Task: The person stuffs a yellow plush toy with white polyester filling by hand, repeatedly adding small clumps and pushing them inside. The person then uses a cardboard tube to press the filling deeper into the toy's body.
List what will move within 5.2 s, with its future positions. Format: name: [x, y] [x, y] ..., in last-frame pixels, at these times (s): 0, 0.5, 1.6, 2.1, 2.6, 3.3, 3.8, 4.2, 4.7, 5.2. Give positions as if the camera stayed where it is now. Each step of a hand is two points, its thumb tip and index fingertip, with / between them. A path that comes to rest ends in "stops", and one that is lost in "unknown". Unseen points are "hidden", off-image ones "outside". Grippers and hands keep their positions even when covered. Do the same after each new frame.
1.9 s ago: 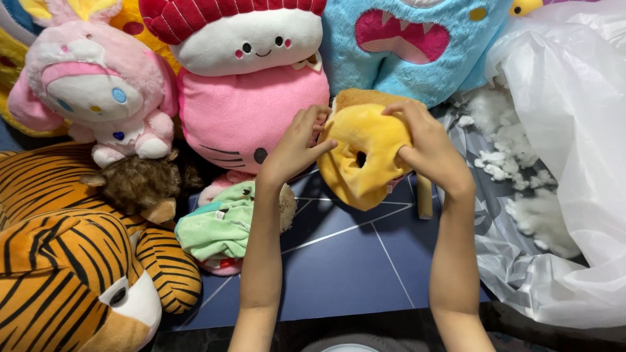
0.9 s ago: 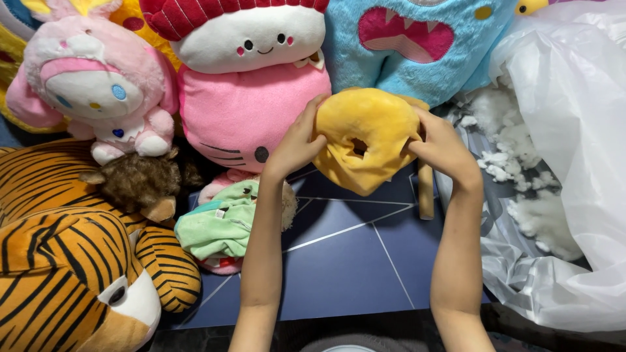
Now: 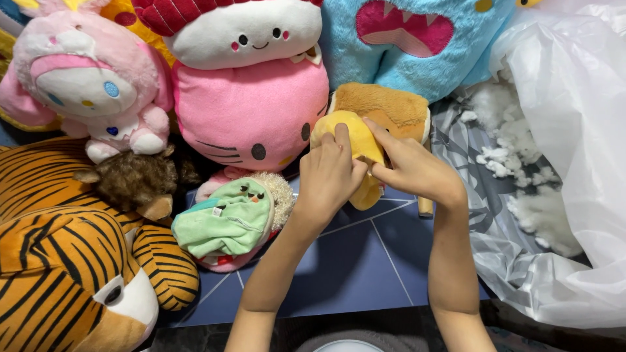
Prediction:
yellow donut-shaped plush toy: [352, 154] [358, 162] [377, 155] [364, 152] [358, 157] [352, 159] [349, 164] [351, 162] [348, 161] [343, 161]
small clump of white filling: hidden hidden [481, 94] [489, 103] [418, 117] [372, 133] [376, 141] [374, 141] [369, 143] [359, 151]
left hand: [354, 162]/[343, 140] [356, 161]/[350, 150] [381, 139]/[394, 121] [362, 140]/[373, 122] [348, 138]/[344, 134] [352, 129]/[366, 120] [365, 141]/[368, 133] [356, 143]/[355, 121] [340, 135]/[340, 115] [341, 149]/[353, 121]
right hand: [375, 167]/[361, 121] [375, 164]/[372, 124] [470, 94]/[498, 82] [490, 110]/[508, 113] [424, 117]/[426, 97] [381, 139]/[384, 125] [367, 143]/[378, 114] [372, 140]/[373, 110] [380, 144]/[377, 127] [357, 148]/[352, 96]

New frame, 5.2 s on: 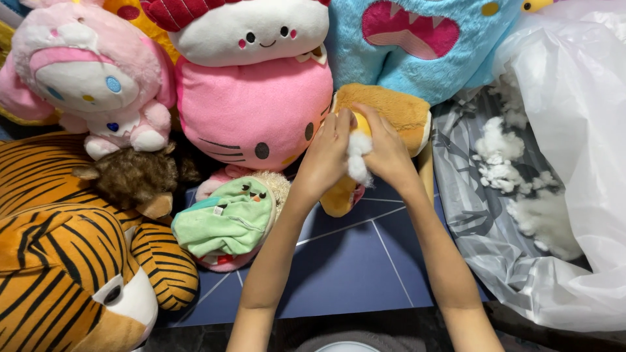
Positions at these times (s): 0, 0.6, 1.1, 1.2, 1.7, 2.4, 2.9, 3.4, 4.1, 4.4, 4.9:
small clump of white filling: [359, 156] [360, 148] [361, 137] [365, 140] [365, 142] [362, 143] [370, 144] [364, 145] [372, 139] [370, 135] hidden
left hand: [341, 154]/[354, 126] [351, 150]/[352, 128] [347, 144]/[346, 118] [359, 152]/[354, 124] [356, 155]/[349, 126] [351, 151]/[351, 125] [359, 154]/[356, 126] [359, 151]/[358, 125] [359, 149]/[355, 126] [359, 144]/[352, 122] [363, 152]/[354, 127]
right hand: [357, 154]/[352, 101] [372, 148]/[362, 108] [369, 146]/[355, 96] [363, 146]/[360, 104] [369, 149]/[362, 109] [369, 145]/[358, 106] [377, 130]/[368, 108] [372, 141]/[365, 115] [364, 141]/[363, 108] [368, 136]/[375, 112] [371, 144]/[361, 109]

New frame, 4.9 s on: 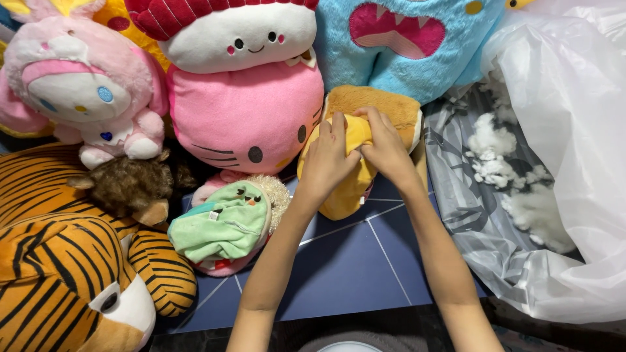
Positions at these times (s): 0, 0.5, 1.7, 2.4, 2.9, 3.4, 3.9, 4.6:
left hand: [355, 154]/[345, 129] [352, 149]/[345, 126] [356, 148]/[345, 145] [353, 144]/[351, 137] [354, 144]/[351, 139] [354, 147]/[352, 142] [355, 148]/[351, 139] [342, 147]/[337, 145]
right hand: [363, 145]/[352, 111] [358, 146]/[351, 107] [365, 144]/[356, 108] [487, 141]/[501, 134] [517, 189]/[571, 185] [494, 146]/[505, 151] [498, 130]/[536, 127] [492, 144]/[526, 124]

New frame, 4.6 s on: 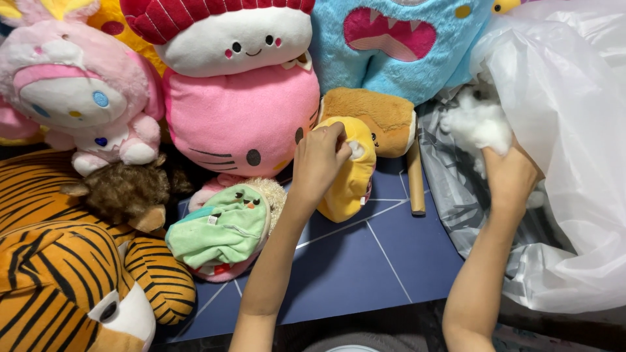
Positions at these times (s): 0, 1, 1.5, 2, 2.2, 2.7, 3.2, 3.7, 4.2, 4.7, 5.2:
yellow donut-shaped plush toy: [345, 169] [340, 168] [332, 167] [323, 167] [322, 168] [319, 166] [313, 167] [322, 172] [348, 123] [344, 113] [339, 119]
large clump of white filling: [479, 127] [376, 143] [363, 144] [357, 155] [353, 155] [348, 156] [346, 154] [361, 162] [381, 138] [359, 141] [362, 140]
left hand: [342, 146]/[337, 145] [345, 133]/[341, 123] [352, 143]/[342, 124] [327, 144]/[332, 122] [325, 139]/[330, 115] [322, 141]/[330, 122] [310, 151]/[310, 134] [331, 169]/[329, 143] [349, 127]/[351, 111] [334, 127]/[330, 124] [340, 135]/[337, 137]
right hand: [484, 141]/[515, 121] [374, 152]/[363, 133] [360, 149]/[357, 126] [349, 163]/[344, 127] [345, 153]/[345, 135] [340, 146]/[329, 120] [334, 146]/[330, 127] [354, 155]/[341, 127] [384, 135]/[372, 94] [357, 129]/[352, 75] [350, 124]/[360, 97]

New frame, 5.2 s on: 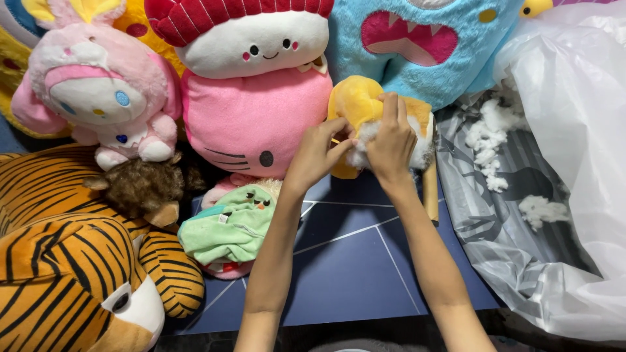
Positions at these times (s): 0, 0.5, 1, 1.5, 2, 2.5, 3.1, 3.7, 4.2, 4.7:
yellow donut-shaped plush toy: [356, 122] [358, 112] [362, 111] [363, 110] [364, 111] [360, 109] [362, 108] [364, 111] [357, 144] [350, 158]
large clump of white filling: [379, 145] [377, 141] [374, 147] [374, 147] [377, 145] [375, 149] [373, 148] [377, 150] [381, 168] [372, 173]
left hand: [357, 139]/[353, 140] [348, 133]/[346, 117] [350, 127]/[350, 120] [348, 128]/[345, 113] [356, 125]/[363, 117] [349, 137]/[353, 113] [349, 130]/[354, 119] [362, 131]/[362, 128] [364, 147]/[362, 148] [354, 148]/[351, 149]
right hand: [367, 128]/[379, 100] [372, 137]/[369, 77] [371, 120]/[390, 64] [387, 135]/[383, 67] [383, 116]/[385, 78] [380, 132]/[377, 69] [380, 126]/[378, 73] [377, 118]/[389, 69] [388, 141]/[365, 94] [373, 140]/[365, 112]

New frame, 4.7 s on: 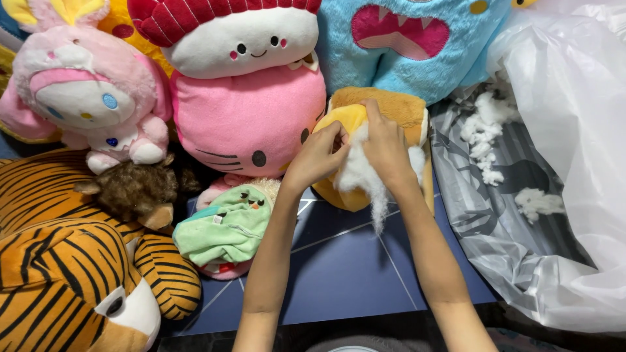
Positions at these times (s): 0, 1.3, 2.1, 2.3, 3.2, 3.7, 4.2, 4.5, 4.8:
yellow donut-shaped plush toy: [345, 154] [341, 155] [345, 152] [343, 153] [355, 146] [362, 109] [356, 108] [354, 103] [355, 103]
large clump of white filling: [368, 170] [361, 173] [369, 171] [371, 173] [383, 186] [379, 168] [363, 167] [372, 159] [364, 153]
left hand: [349, 145]/[346, 146] [343, 141]/[344, 137] [338, 134]/[332, 110] [340, 136]/[339, 114] [361, 150]/[350, 135] [363, 131]/[359, 125] [355, 133]/[349, 129] [345, 112]/[339, 111] [345, 114]/[340, 113]
right hand: [368, 136]/[360, 108] [361, 138]/[351, 112] [362, 132]/[346, 100] [356, 138]/[343, 97] [373, 140]/[354, 101] [377, 127]/[372, 77] [376, 121]/[377, 85] [369, 143]/[375, 69] [366, 123]/[364, 65]

